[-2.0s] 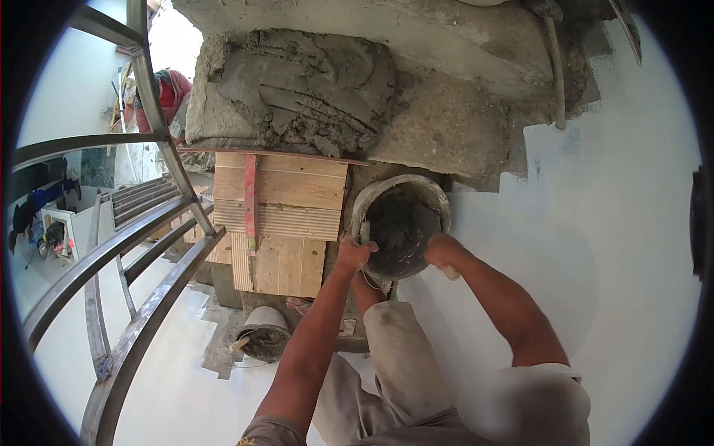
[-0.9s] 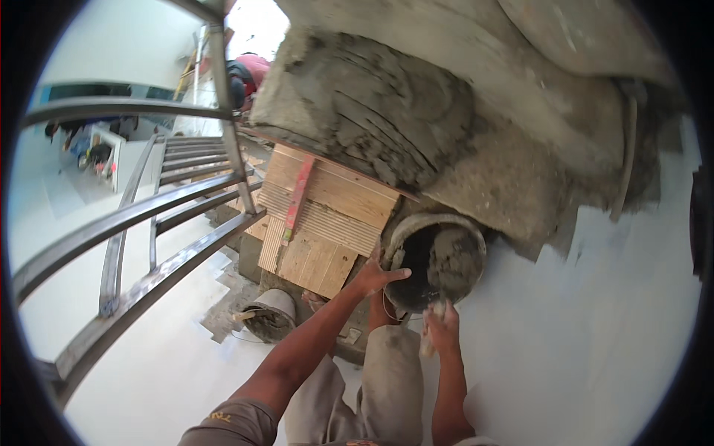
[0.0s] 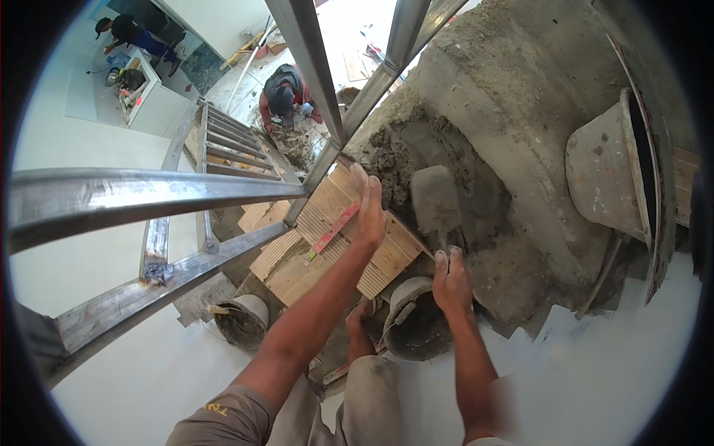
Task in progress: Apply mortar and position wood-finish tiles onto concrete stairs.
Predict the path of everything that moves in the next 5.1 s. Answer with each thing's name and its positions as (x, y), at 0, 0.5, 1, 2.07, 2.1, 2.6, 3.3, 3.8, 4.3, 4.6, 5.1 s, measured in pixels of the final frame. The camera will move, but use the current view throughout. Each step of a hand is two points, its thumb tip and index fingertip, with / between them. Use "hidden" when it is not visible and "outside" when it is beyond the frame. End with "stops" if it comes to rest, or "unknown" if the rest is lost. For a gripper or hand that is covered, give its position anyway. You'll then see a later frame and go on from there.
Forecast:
metal trowel with wooden handle: (441, 220) (435, 157) (440, 229) (469, 258) (475, 246) (451, 253) (445, 251) (444, 252) (442, 250) (446, 251) (455, 202)
left hand: (375, 180)/(357, 164) (378, 183)/(371, 170) (387, 211)/(400, 217) (399, 233)/(404, 233) (400, 234)/(404, 232) (411, 236)/(419, 233) (407, 232)/(418, 234) (407, 230)/(420, 234) (403, 226)/(421, 235) (401, 226)/(422, 235) (370, 203)/(379, 207)
right hand: (437, 255)/(445, 247) (441, 180)/(450, 186) (447, 240)/(456, 258) (471, 283)/(479, 282) (477, 281)/(486, 278) (457, 282)/(464, 276) (449, 280)/(453, 278) (445, 278)/(451, 276) (446, 280)/(450, 277) (446, 281)/(454, 276) (442, 241)/(453, 239)

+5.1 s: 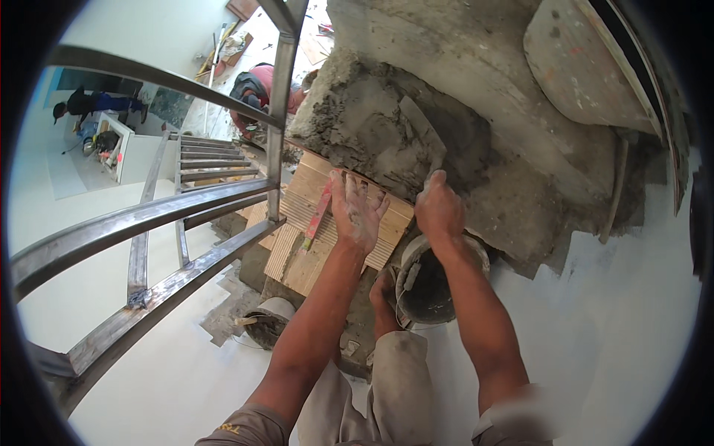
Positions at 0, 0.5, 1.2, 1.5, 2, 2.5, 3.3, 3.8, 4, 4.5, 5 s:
metal trowel with wooden handle: (430, 145) (382, 166) (387, 171) (392, 168) (364, 159) (407, 121) (363, 120) (438, 165) (480, 250) (429, 264) (440, 278)
large grey mortar bucket: (440, 279) (440, 279) (440, 279) (440, 279) (440, 279) (440, 279) (440, 279) (440, 279) (440, 279) (430, 264) (447, 272)
left hand: (332, 174)/(354, 175) (326, 165)/(346, 166) (324, 161)/(350, 164) (322, 162)/(348, 164) (290, 170)/(322, 163) (292, 201)/(296, 186) (265, 92)/(250, 81) (269, 95)/(242, 79) (283, 118)/(249, 106) (407, 288)/(394, 265) (406, 288)/(403, 275)
right hand: (428, 190)/(439, 185) (402, 206)/(408, 196) (406, 213)/(413, 202) (408, 211)/(415, 198) (380, 183)/(396, 179) (410, 129)/(419, 148) (386, 130)/(391, 137) (450, 175)/(460, 195) (472, 299)/(481, 288) (431, 279)/(436, 276) (432, 292)/(436, 289)

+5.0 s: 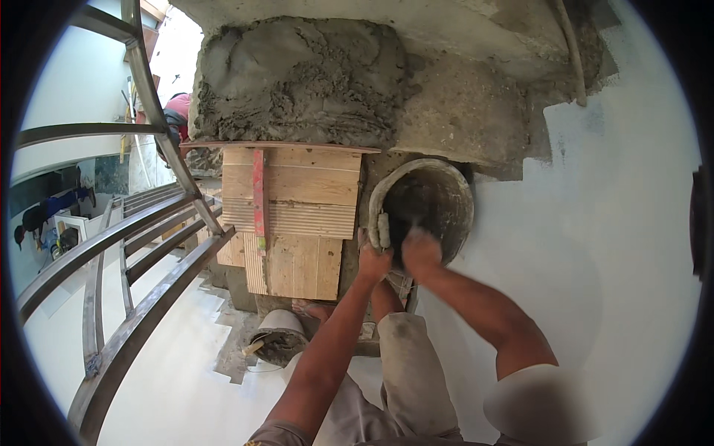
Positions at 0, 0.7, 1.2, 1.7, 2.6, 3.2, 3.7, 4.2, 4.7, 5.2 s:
metal trowel with wooden handle: (415, 223) (432, 225) (449, 232) (408, 319) (335, 275) (201, 121) (242, 115) (229, 122) (230, 97) (230, 122)
large grey mortar bucket: (419, 214) (412, 221) (412, 229) (401, 268) (312, 278) (308, 336) (338, 320) (340, 320) (338, 326) (334, 330)
left hand: (385, 249)/(376, 237) (382, 248)/(372, 236) (388, 261)/(375, 239) (361, 319)/(337, 282) (312, 329)/(308, 318) (317, 373)/(310, 364) (334, 360)/(325, 347) (333, 357)/(324, 350) (330, 364)/(321, 350) (326, 369)/(318, 355)
right hand: (413, 242)/(416, 237) (437, 244)/(437, 242) (451, 254)/(454, 244) (391, 330)/(394, 322) (343, 335)/(346, 320) (241, 143)/(210, 161) (255, 124)/(280, 129) (237, 138)/(258, 139) (240, 116)/(260, 109) (243, 138)/(260, 129)

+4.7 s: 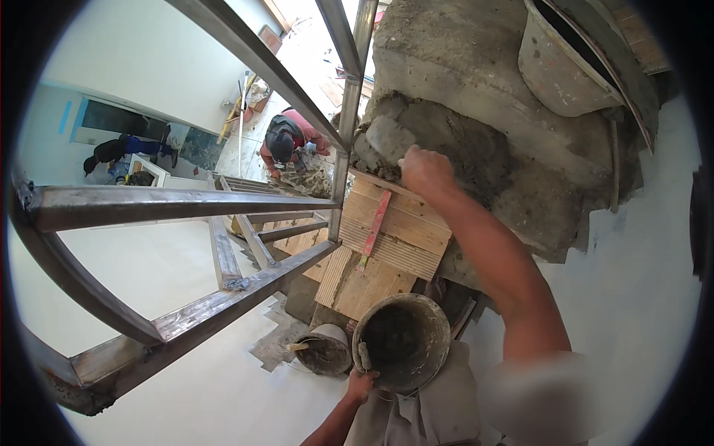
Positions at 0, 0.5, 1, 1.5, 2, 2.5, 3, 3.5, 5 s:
metal trowel with wooden handle: (397, 147) (388, 163) (388, 152) (382, 159) (385, 156) (404, 141) (400, 169) (401, 116) (402, 148)
right hand: (403, 164)/(414, 164) (396, 180)/(406, 177) (402, 182)/(409, 178) (401, 176)/(401, 174) (405, 180)/(405, 177) (417, 162)/(429, 164) (416, 172)/(427, 173) (414, 121)/(425, 130) (421, 151)/(430, 157)

